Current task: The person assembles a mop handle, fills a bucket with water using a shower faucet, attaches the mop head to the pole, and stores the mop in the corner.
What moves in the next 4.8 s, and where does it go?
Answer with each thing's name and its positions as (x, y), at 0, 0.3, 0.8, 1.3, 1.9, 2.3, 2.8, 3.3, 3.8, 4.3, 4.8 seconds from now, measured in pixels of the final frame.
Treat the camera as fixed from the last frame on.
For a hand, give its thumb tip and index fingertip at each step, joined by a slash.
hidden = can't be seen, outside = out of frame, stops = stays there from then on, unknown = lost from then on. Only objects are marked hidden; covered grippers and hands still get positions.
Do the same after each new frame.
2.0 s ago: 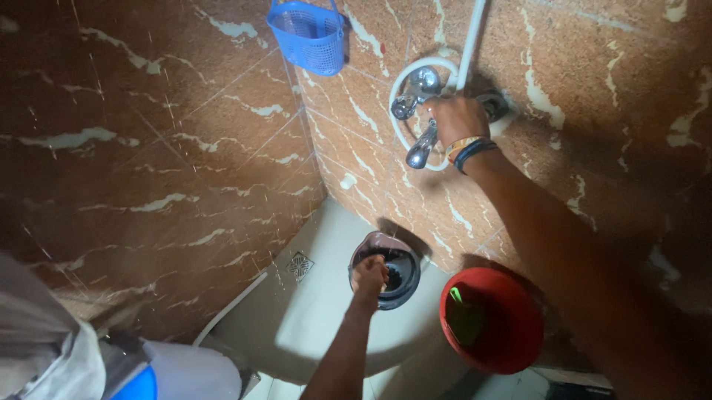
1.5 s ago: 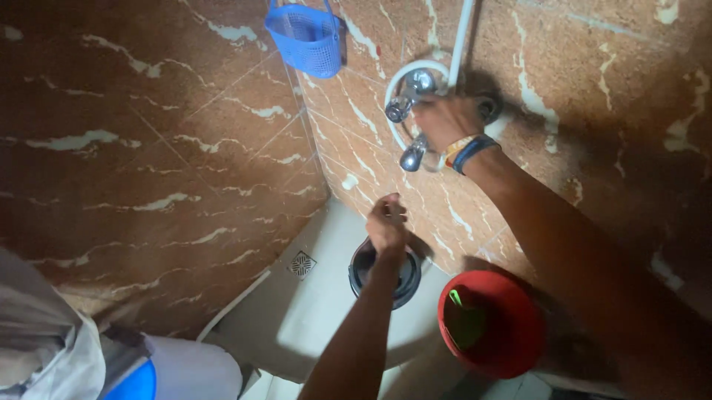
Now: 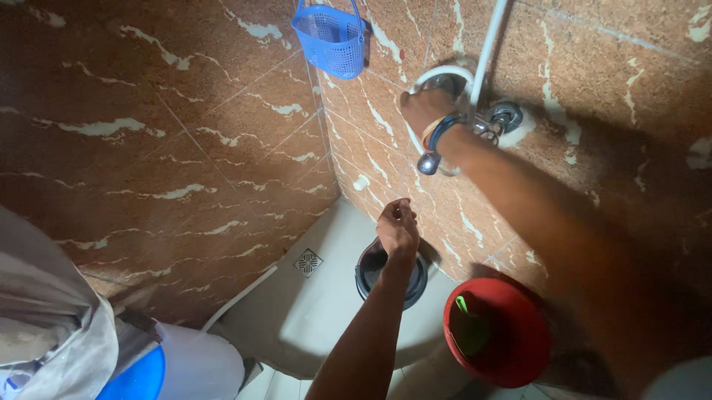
chrome faucet knob: (414, 107) (401, 107) (401, 107) (401, 107) (401, 107) (412, 134) (423, 130) (417, 123) (416, 117) stops
chrome faucet knob: (486, 133) (477, 125) (459, 108) (460, 115) (480, 142) (495, 163) stops
left hand: (404, 202)/(408, 203) (406, 188)/(405, 190) (403, 171)/(396, 168) (400, 165)/(391, 155) (415, 162)/(399, 147) (425, 134)/(408, 110) (441, 132)/(426, 123) (439, 123)/(423, 128) (437, 116)/(422, 124) (440, 113)/(430, 122) (414, 153)/(411, 152)
right hand: (413, 108)/(414, 103) (446, 113)/(448, 117) (439, 112)/(454, 112) (442, 119)/(457, 123) (436, 132)/(423, 123) (435, 224)/(435, 211) (434, 229)/(438, 220) (438, 224)/(440, 215) (437, 221)/(439, 212) (431, 218)/(427, 211) (432, 203)/(429, 200)

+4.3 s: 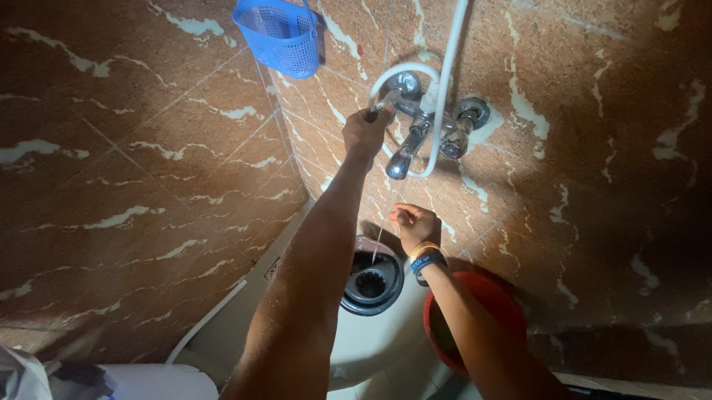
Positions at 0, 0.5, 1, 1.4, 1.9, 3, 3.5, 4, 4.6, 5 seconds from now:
chrome faucet knob: (375, 114) (207, 94) stops
left hand: (391, 109)/(384, 120) (375, 154)/(372, 154) (361, 185)/(363, 184) (344, 194)/(346, 191) (338, 194)/(343, 192) (309, 209)/(311, 204) (247, 227)/(249, 225) (139, 340)/(142, 330) outside outside
right hand: (398, 212)/(395, 206) (398, 199)/(395, 196) (380, 178)/(380, 179) (361, 173)/(359, 177) (359, 176)/(356, 180) (330, 186)/(329, 188) (284, 200)/(281, 201) (186, 287)/(186, 289) outside outside

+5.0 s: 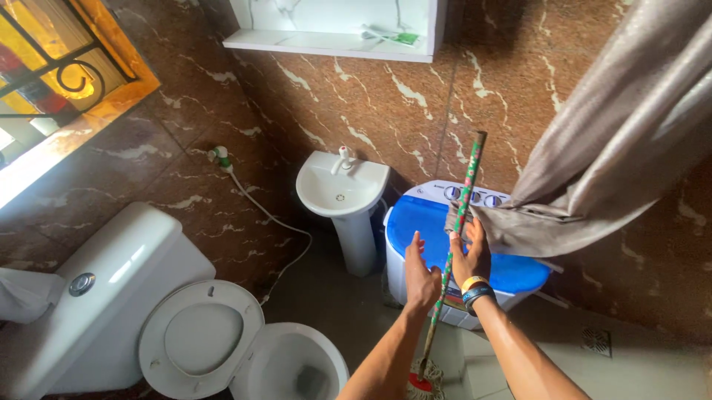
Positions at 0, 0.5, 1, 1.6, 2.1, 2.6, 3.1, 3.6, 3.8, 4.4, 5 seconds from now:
mop with green floral handle: (447, 272) (439, 259) (440, 256) (441, 252) (476, 261) (598, 282) outside outside outside outside outside
left hand: (431, 271)/(416, 233) (438, 262)/(423, 227) (443, 264)/(423, 236) (451, 270)/(444, 266) (479, 274)/(473, 282) (665, 249)/(634, 258) outside outside outside outside outside
right hand: (453, 236)/(476, 218) (442, 224)/(462, 208) (442, 223)/(445, 227) (443, 214)/(440, 224) (489, 212)/(483, 211) (585, 306)/(578, 296) (676, 320)/(660, 321) outside outside outside outside

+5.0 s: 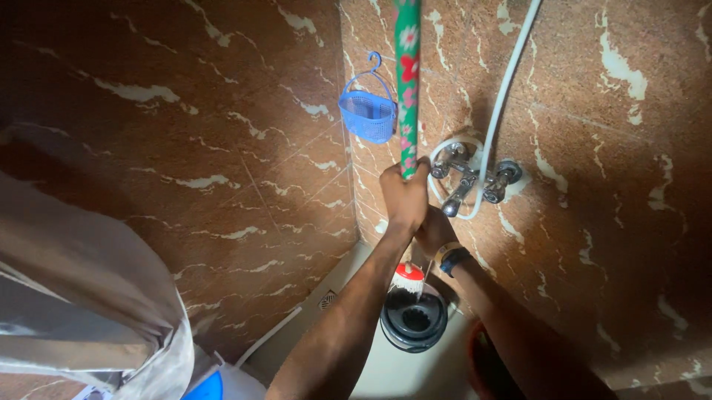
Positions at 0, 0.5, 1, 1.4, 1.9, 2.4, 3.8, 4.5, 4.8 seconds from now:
mop with green floral handle: (408, 194) (427, 210) (436, 237) (432, 252) (440, 216) (439, 248) (426, 251) (427, 211) (421, 235)
left hand: (426, 161)/(421, 183) (450, 184)/(450, 188) (458, 209)/(452, 227) (450, 223)/(445, 232) (462, 164)/(462, 167) (478, 204)/(474, 214) (450, 214)/(450, 220) (440, 153)/(439, 161) (439, 185)/(434, 201)
right hand: (409, 218)/(410, 214) (422, 250)/(425, 247) (423, 255)/(432, 257) (420, 258)/(426, 260) (431, 218)/(431, 211) (439, 229)/(432, 219) (412, 235)/(413, 226) (407, 213)/(409, 202) (409, 214)/(410, 203)

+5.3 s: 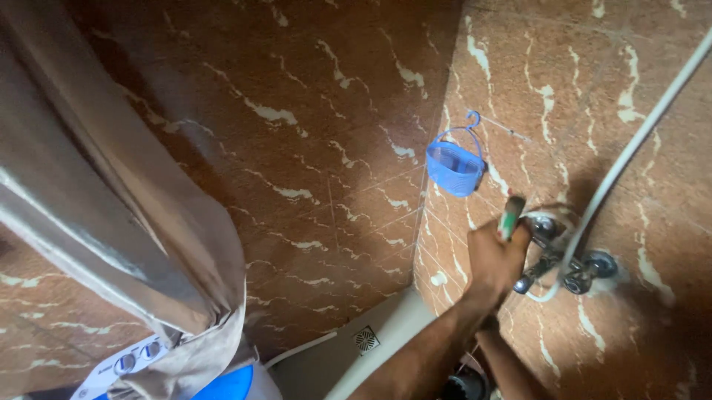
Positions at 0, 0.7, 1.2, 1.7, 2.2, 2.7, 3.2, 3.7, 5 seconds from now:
mop with green floral handle: (487, 280) (483, 334) (506, 306) (501, 304) (495, 314) (510, 264) (477, 326) (455, 276) (461, 264)
left hand: (521, 229)/(518, 246) (527, 297)/(519, 307) (557, 259)/(547, 273) (555, 264)/(548, 273) (552, 287)/(540, 296) (573, 210)/(562, 220) (518, 297)/(513, 305) (496, 236)/(496, 239) (493, 220)/(488, 229)
right hand: (453, 283)/(455, 272) (474, 309)/(484, 297) (524, 275)/(511, 266) (495, 290)/(496, 280) (489, 293)/(497, 278) (509, 247)/(504, 237) (471, 298)/(474, 288) (445, 266)/(433, 258) (459, 261)/(455, 248)

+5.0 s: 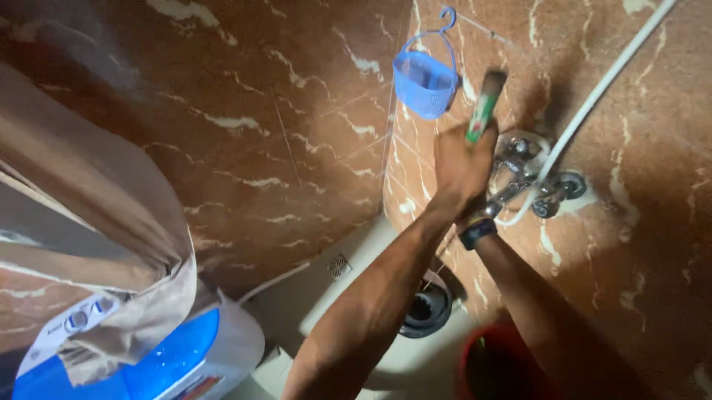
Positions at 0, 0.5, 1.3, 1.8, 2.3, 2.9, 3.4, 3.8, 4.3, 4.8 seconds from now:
mop with green floral handle: (454, 191) (456, 206) (469, 235) (460, 212) (449, 250) (460, 256) (440, 267) stops
chrome faucet knob: (545, 206) (545, 206) (545, 206) (545, 206) (545, 206) (571, 229) (590, 246) (582, 246) (578, 245) (591, 246)
left hand: (490, 134)/(483, 146) (506, 146)/(499, 163) (510, 184)/(506, 190) (508, 161)/(496, 182) (485, 230)/(474, 240) (492, 224)/(482, 238) (464, 249)/(456, 259) stops
right hand: (451, 190)/(446, 178) (444, 201)/(446, 186) (433, 242)/(437, 226) (450, 206)/(454, 190) (425, 255)/(429, 238) (511, 232)/(507, 225) (527, 221)/(536, 234) (535, 224)/(532, 221) (541, 230)/(537, 225) (547, 224)/(538, 217)

